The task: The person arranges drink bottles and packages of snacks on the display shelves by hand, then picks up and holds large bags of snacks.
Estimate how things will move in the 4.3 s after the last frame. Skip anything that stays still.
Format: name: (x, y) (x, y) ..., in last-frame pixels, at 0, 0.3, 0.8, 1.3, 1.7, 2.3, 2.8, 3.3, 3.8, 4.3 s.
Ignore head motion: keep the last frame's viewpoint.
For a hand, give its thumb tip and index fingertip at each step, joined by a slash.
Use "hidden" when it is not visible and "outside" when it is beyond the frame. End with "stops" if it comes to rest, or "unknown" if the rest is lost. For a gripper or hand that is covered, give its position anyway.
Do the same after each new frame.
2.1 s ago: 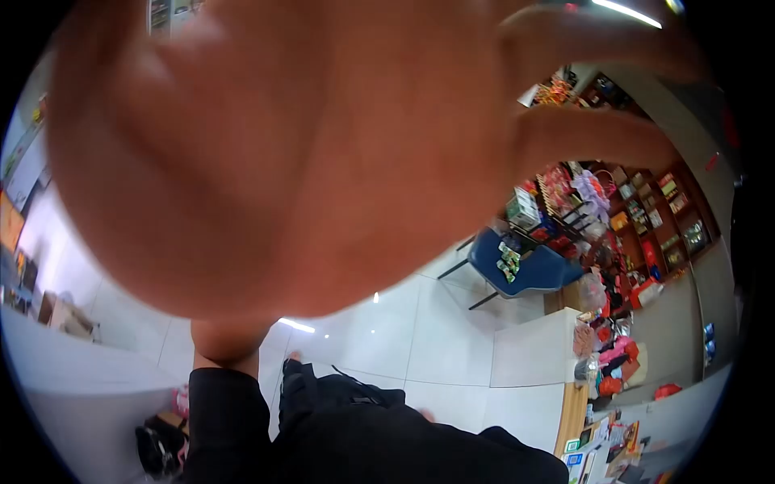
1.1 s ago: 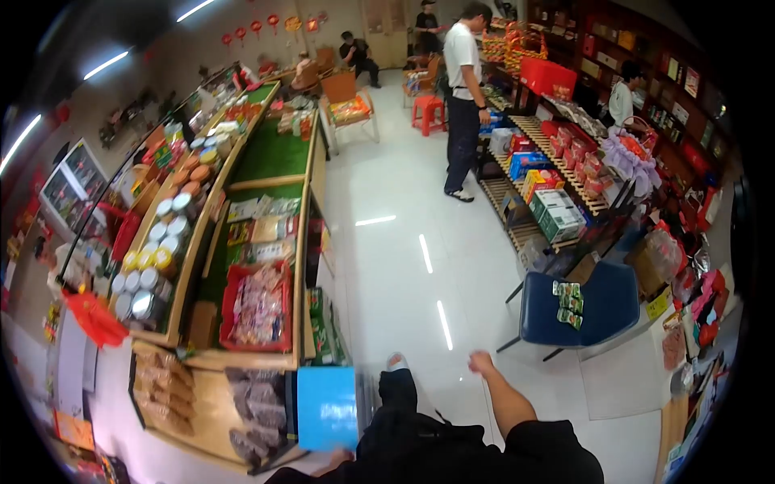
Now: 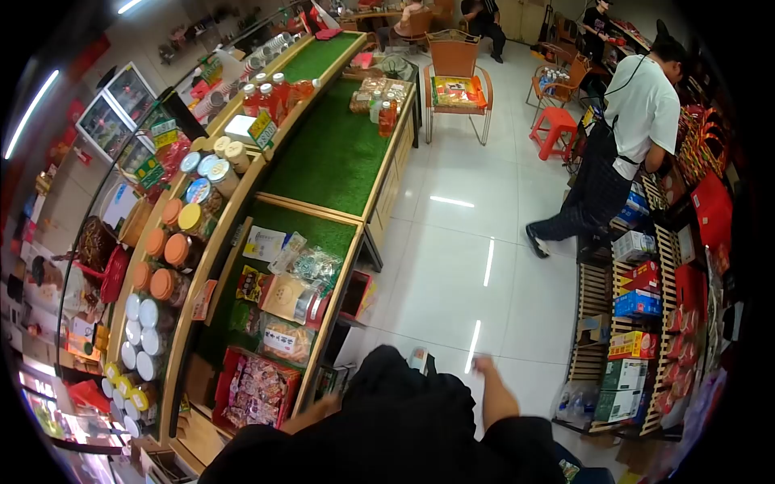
amber iced tea bottle with white cap: (303, 90) (303, 90) (303, 90) (303, 90) (303, 90) (303, 90) (298, 68) (369, 53) (368, 75) (370, 102)
left hand: (343, 386)/(345, 392) (397, 222)/(401, 226) (363, 243)/(365, 246) (435, 116)/(436, 122) (418, 143)/(420, 149) (318, 73)/(312, 88) (308, 57)/(313, 61) (378, 37)/(376, 43) (367, 53)/(371, 62) (362, 88)/(372, 96)
right hand: (478, 351)/(477, 354) (499, 210)/(494, 212) (505, 310)/(503, 313) (506, 170)/(506, 173) (494, 121)/(492, 123) (464, 80)/(463, 81) (351, 41)/(346, 39) (368, 45)/(355, 37) (372, 68)/(353, 64) (370, 93)/(354, 95)

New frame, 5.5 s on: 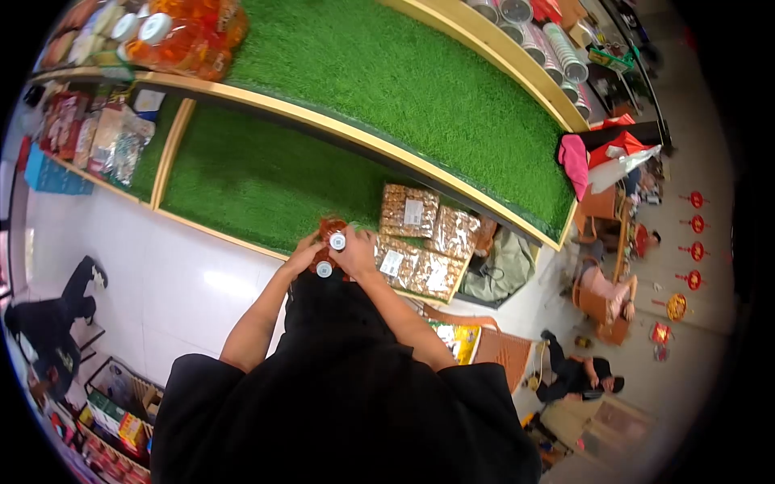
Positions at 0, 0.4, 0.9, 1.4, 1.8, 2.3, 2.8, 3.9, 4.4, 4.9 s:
amber iced tea bottle with white cap: outside outside outside outside outside outside outside (290, 46) (292, 166) (262, 244)
left hand: (326, 242)/(322, 232) (341, 256)/(328, 234) (357, 252)/(337, 227) (343, 258)/(341, 227) (257, 272)/(254, 275) (198, 364)/(192, 364) (178, 307)/(181, 302) (210, 87)/(239, 83) (233, 159)/(293, 174) (254, 221)/(277, 237)
right hand: (334, 247)/(344, 233) (349, 274)/(353, 246) (359, 285)/(383, 261) (344, 276)/(369, 263) (321, 315)/(328, 309) (320, 370)/(319, 372) (304, 336)/(303, 336) (290, 52)/(312, 38) (251, 241)/(257, 238) (249, 248)/(254, 243)

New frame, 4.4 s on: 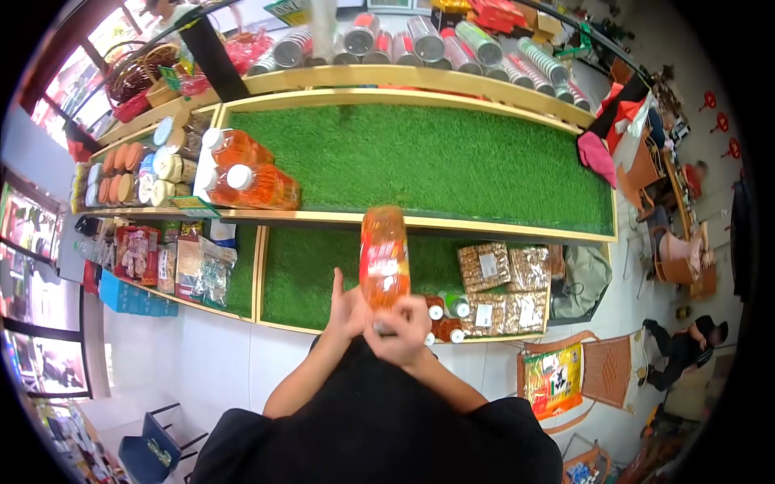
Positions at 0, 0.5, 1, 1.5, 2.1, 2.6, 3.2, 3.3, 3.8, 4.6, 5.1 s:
amber iced tea bottle with white cap: (384, 259) (368, 330) (390, 328) (393, 324) (392, 321) (395, 327) (398, 322) (400, 322) (399, 320) (399, 322) (393, 327)
left hand: (337, 265)/(386, 265) (357, 313)/(380, 321) (386, 318)/(395, 322) (398, 316)/(400, 332) (409, 336)/(397, 319) (418, 345)/(406, 328) (411, 318)/(400, 312) (413, 318)/(405, 313) (412, 319)/(407, 314) (410, 318)/(405, 315) (402, 317)/(387, 318)
right hand: (374, 319)/(379, 315) (361, 333)/(364, 328) (383, 338)/(385, 327) (432, 413)/(431, 411) (458, 457)/(456, 455) (480, 398)/(487, 393) (465, 302)/(469, 294) (464, 301)/(467, 291) (461, 308)/(466, 294) (463, 306)/(466, 294) (463, 301)/(465, 292)

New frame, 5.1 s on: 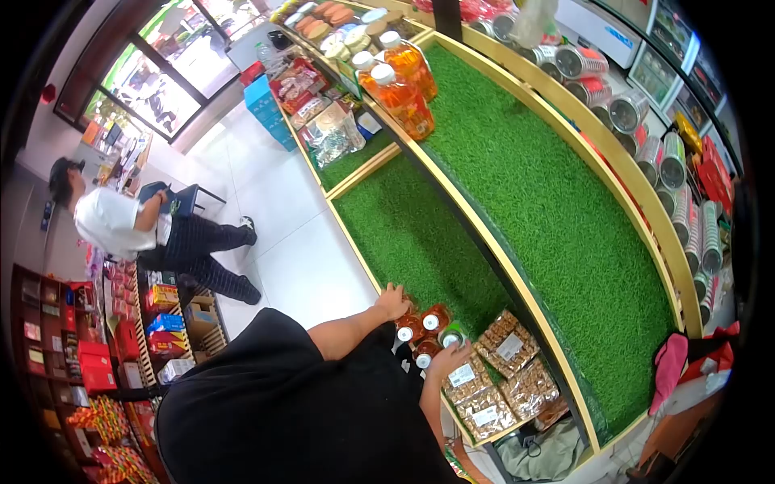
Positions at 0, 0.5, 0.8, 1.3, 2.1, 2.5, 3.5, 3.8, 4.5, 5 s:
amber iced tea bottle with white cap: (403, 104) (403, 104) (403, 104) (403, 104) (395, 199) (330, 303) (402, 283) (417, 288) (422, 295) (418, 302)
left hand: (410, 302)/(402, 291) (402, 310)/(400, 297) (403, 291)/(399, 296) (387, 154)/(405, 175) (370, 188)/(391, 205) (325, 286)/(331, 310) (392, 275)/(391, 282) (413, 278)/(414, 283) (431, 281)/(428, 294) (425, 282)/(431, 290)
right hand: (458, 344)/(469, 341) (458, 345)/(468, 340) (457, 349)/(466, 356) (402, 145)/(420, 127) (343, 228)/(343, 208) (311, 317)/(329, 304) (385, 282)/(397, 295) (409, 280)/(410, 298) (422, 289)/(420, 302) (411, 292)/(426, 298)

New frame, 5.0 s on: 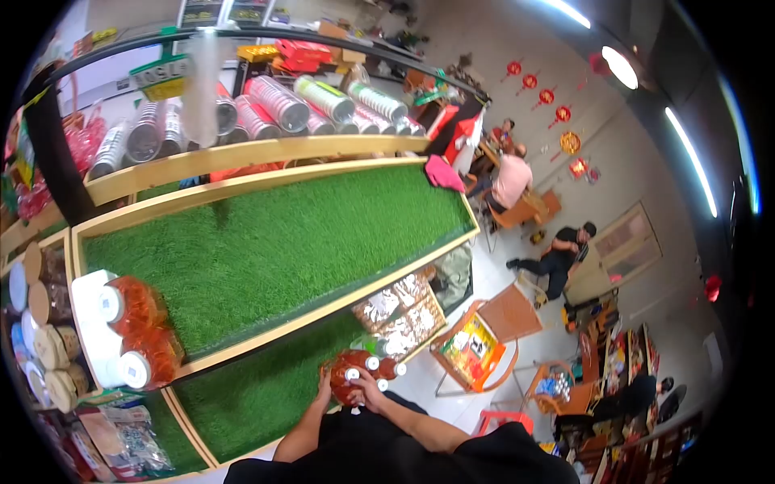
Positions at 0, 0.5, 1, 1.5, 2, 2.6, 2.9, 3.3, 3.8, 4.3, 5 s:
amber iced tea bottle with white cap: (131, 304) (131, 304) (131, 304) (131, 304) (131, 304) (148, 318) (137, 311) (153, 327) (292, 405) (301, 424) (313, 413)
left hand: (327, 372)/(329, 367) (304, 412)/(304, 410) (292, 466)/(290, 463) (252, 477)/(256, 481) (211, 473)/(212, 461) (159, 312)/(111, 262) (142, 299)/(105, 263) (154, 311)/(139, 287) (276, 438)/(291, 432) (304, 431)/(305, 422) (328, 427)/(330, 417)
right hand: (353, 382)/(352, 369) (354, 383)/(354, 369) (365, 430)/(367, 423) (401, 475)/(398, 477) (324, 478)/(320, 475) (309, 451)/(306, 450) (349, 438)/(343, 437) (307, 427)/(301, 422) (297, 387)/(262, 379) (307, 404)/(294, 407) (333, 403)/(320, 406)

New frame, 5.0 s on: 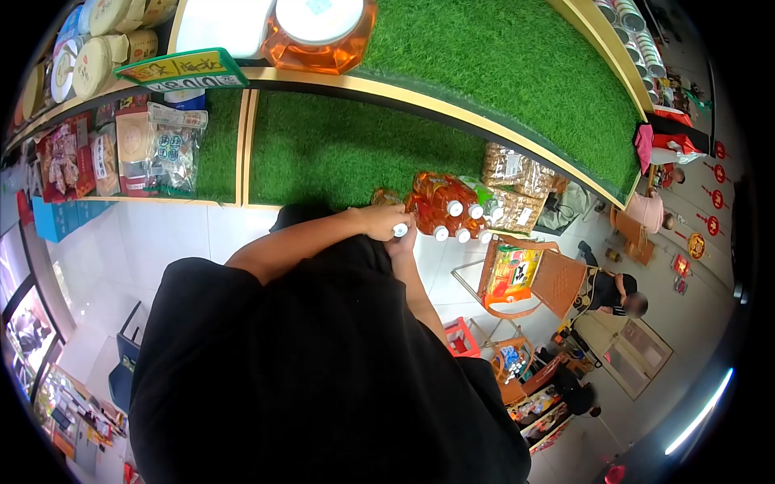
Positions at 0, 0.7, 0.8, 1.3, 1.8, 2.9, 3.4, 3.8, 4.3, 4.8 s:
amber iced tea bottle with white cap: (390, 209) (383, 216) (383, 216) (383, 216) hidden (392, 228) (387, 223) stops
amber iced tea bottle with white cap: (320, 33) (320, 33) (320, 33) (352, 100) (385, 197) (404, 192) stops
left hand: (396, 235)/(405, 227) (275, 131)/(309, 105) (249, 132)/(303, 94) (244, 152)/(309, 118) (352, 189)/(368, 182) (391, 230)/(392, 216) (386, 232)/(387, 225) (385, 236)/(385, 227) (389, 252)/(390, 227) (397, 251)/(397, 235)
right hand: (412, 214)/(398, 208) (389, 162)/(392, 147) (362, 127)/(392, 89) (323, 186)/(356, 149) (373, 220)/(386, 197) (412, 208)/(421, 193) (400, 230)/(430, 209) (387, 236)/(412, 211) (387, 232)/(393, 208) (384, 223)/(387, 203)

